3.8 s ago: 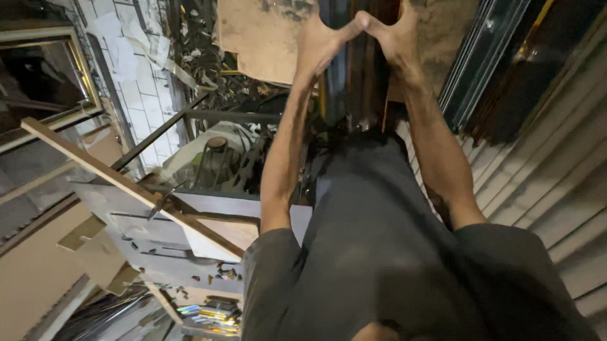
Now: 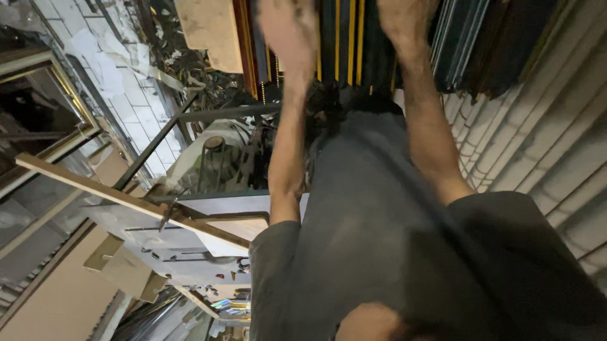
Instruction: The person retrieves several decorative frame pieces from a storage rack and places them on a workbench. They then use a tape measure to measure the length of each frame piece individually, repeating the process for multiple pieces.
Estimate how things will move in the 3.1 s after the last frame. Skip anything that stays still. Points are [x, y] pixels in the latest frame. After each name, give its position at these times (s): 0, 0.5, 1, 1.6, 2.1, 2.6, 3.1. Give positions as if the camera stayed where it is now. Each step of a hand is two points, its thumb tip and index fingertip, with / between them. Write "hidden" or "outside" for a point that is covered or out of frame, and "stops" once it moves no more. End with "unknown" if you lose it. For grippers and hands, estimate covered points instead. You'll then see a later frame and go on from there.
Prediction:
bundle of long black and gold frame strips: [349, 40] [350, 35] [351, 30] [351, 51] [371, 51] [374, 26] [372, 19]

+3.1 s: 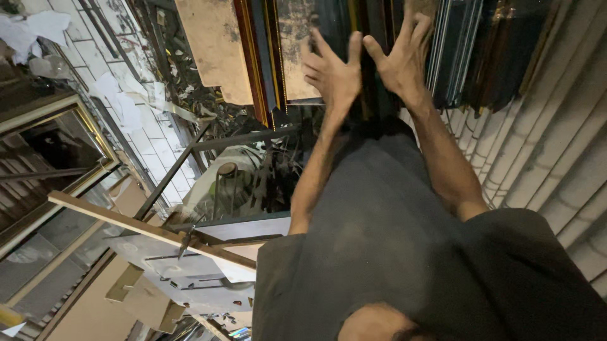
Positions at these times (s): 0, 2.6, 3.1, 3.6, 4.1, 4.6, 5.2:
bundle of long black and gold frame strips: [365, 47] [351, 80] [351, 80] [351, 80] [356, 60] [353, 55] [313, 107]
roll of clear adhesive tape: hidden [335, 81] [367, 61] [394, 44] [416, 31] [413, 42] hidden
left hand: [359, 37]/[312, 30] [317, 91]/[311, 91] unknown
right hand: [367, 46]/[407, 7] [345, 86]/[341, 75] unknown

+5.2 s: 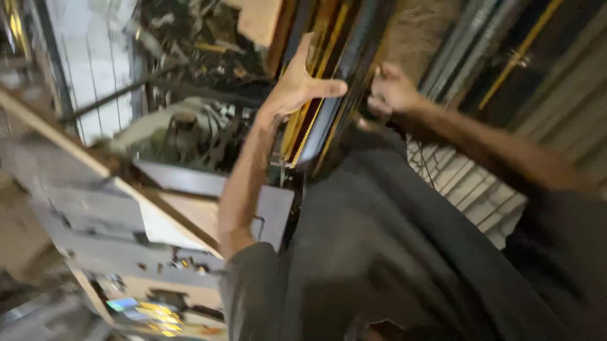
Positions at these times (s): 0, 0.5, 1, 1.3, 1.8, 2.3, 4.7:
bundle of long black and gold frame strips: [334, 81] [301, 176] [297, 202] [288, 207] [260, 252] [255, 227] [255, 196]
roll of clear adhesive tape: hidden hidden [277, 135] [262, 156] [274, 182] [287, 210] hidden
left hand: [339, 92]/[318, 33] [311, 212]/[292, 164] [319, 180]/[291, 133] [297, 169]/[279, 140] [295, 232]/[268, 198] [283, 212]/[252, 197] [270, 214]/[231, 201]
right hand: [367, 84]/[363, 82] [348, 163]/[341, 158] [278, 131]/[271, 129] [266, 151]/[266, 146] [288, 180]/[279, 173] [295, 226]/[284, 219] [327, 102]/[319, 65]

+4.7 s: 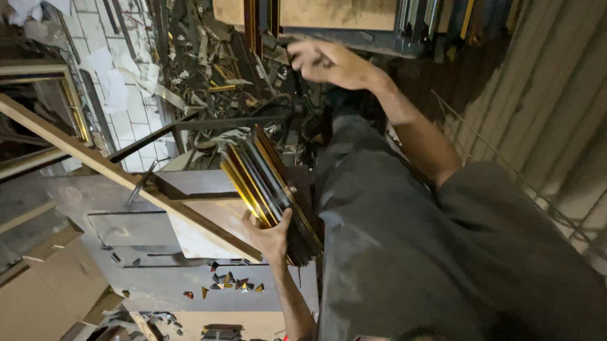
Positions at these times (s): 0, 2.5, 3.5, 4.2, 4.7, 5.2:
left hand: [290, 208]/[250, 205] [297, 47]/[287, 31] unknown
right hand: [307, 73]/[294, 47] outside [252, 122]/[256, 113] [246, 272]/[244, 262] [249, 303]/[245, 297] [252, 294]/[251, 289]

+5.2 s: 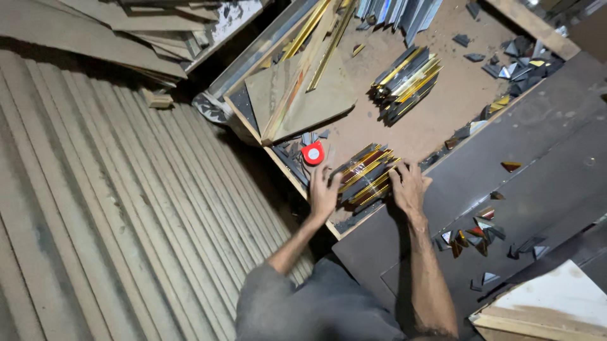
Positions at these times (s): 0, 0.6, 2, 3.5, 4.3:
taped bundle of short frame pieces: [365, 177] [364, 183] [371, 204] stops
handful of short gold and red frame pieces: hidden hidden [340, 248] [423, 258] [423, 258]
left hand: [340, 175]/[327, 162] [349, 193]/[339, 187] [308, 261]/[307, 255] [344, 198]/[334, 187] [308, 231]/[305, 226]

